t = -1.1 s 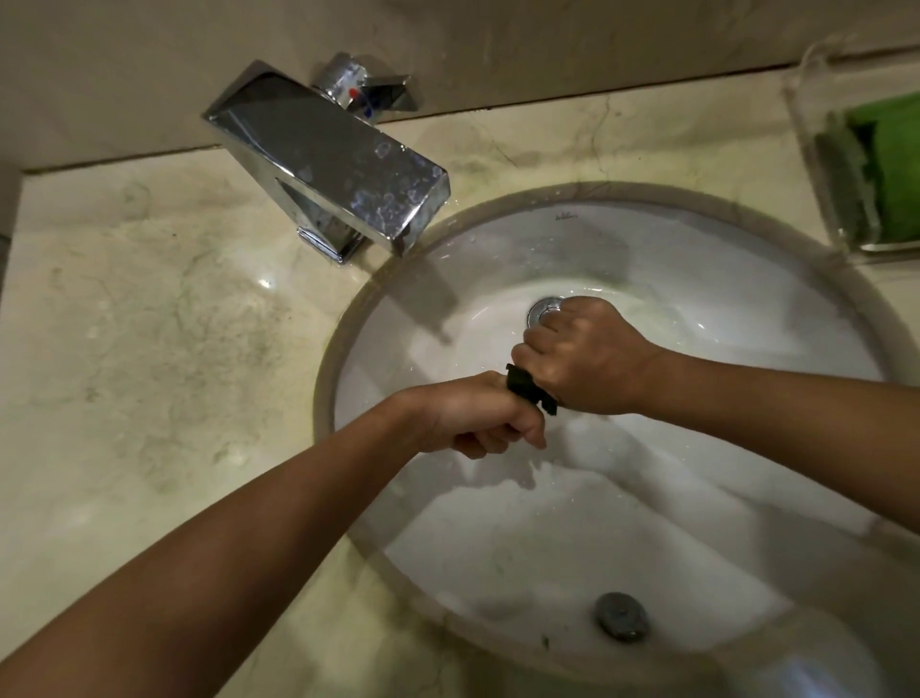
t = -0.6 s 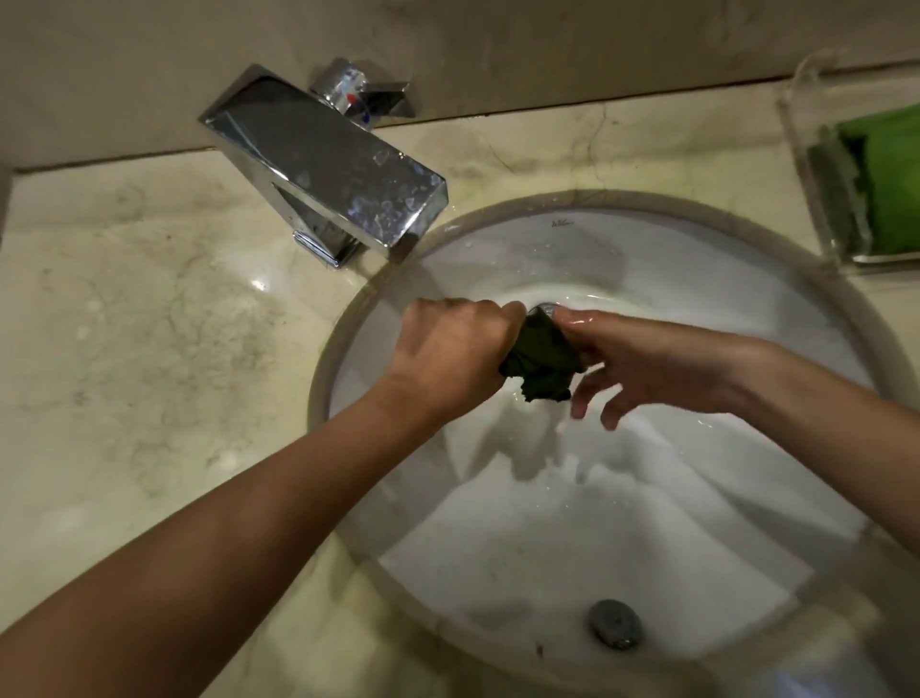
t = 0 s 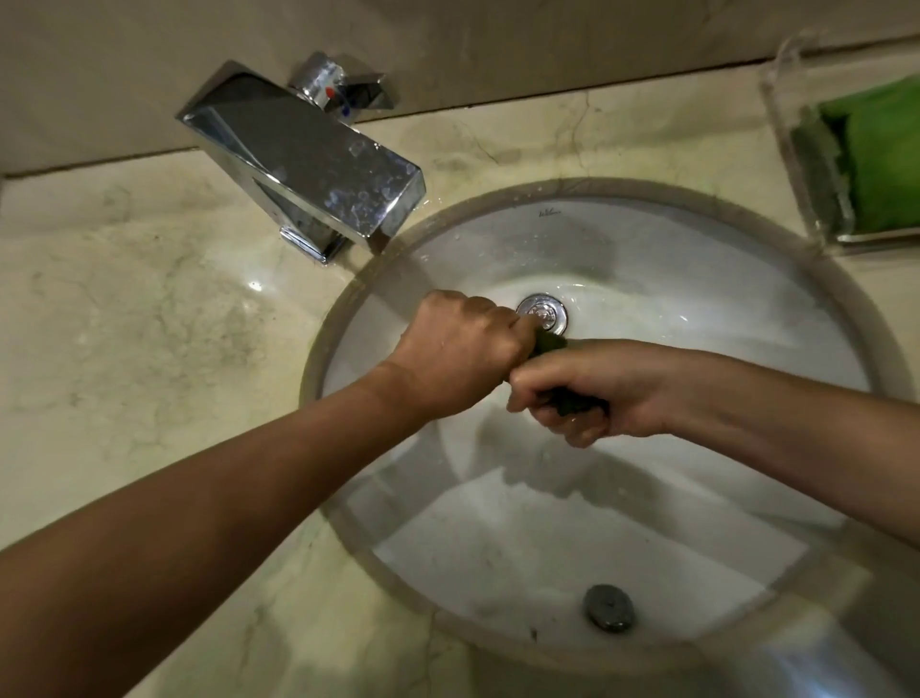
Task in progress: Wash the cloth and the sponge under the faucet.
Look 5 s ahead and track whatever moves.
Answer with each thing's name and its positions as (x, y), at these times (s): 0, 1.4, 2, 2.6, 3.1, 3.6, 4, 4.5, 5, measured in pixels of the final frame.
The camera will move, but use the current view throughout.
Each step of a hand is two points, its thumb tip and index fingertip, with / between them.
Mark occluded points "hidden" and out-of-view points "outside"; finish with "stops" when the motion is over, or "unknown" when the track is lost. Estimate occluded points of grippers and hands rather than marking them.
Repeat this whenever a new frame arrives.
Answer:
dark green scouring sponge pad: (549, 367) (540, 366) (527, 391) (530, 377) (520, 373) (530, 383) (496, 388) (525, 358) (521, 377)
left hand: (492, 328)/(491, 345) (506, 364)/(506, 335) (513, 400)/(497, 402) (550, 419)/(521, 409) (509, 370)/(500, 331) (538, 379)/(537, 349) (473, 354)/(475, 325) (530, 366)/(505, 342) (510, 371)/(503, 362)
right hand: (511, 415)/(547, 392) (564, 353)/(537, 373) (546, 399)/(554, 394) (563, 378)/(567, 376) (543, 386)/(534, 353) (548, 356)/(534, 332) (577, 407)/(563, 358) (542, 343)/(531, 335) (513, 405)/(513, 322)

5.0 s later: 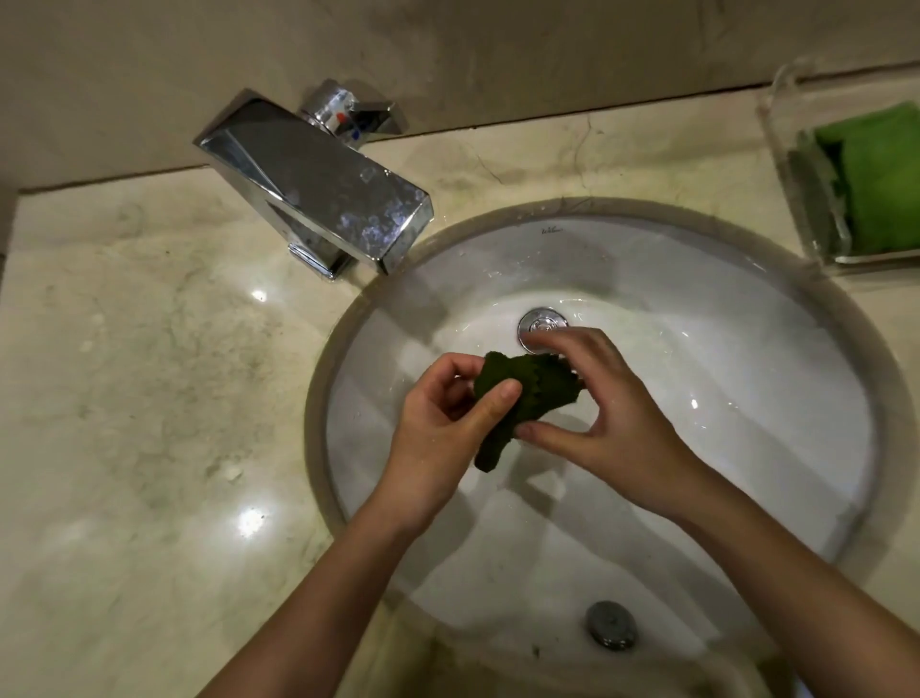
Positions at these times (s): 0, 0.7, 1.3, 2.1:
dark green scouring sponge pad: (523, 394) (532, 388) (810, 371) outside
left hand: (513, 389)/(505, 379) (506, 371)/(502, 363) (607, 377)/(602, 359) (757, 189)/(782, 154)
right hand: (515, 421)/(516, 340) (530, 390)/(538, 326) (793, 368)/(842, 285) outside

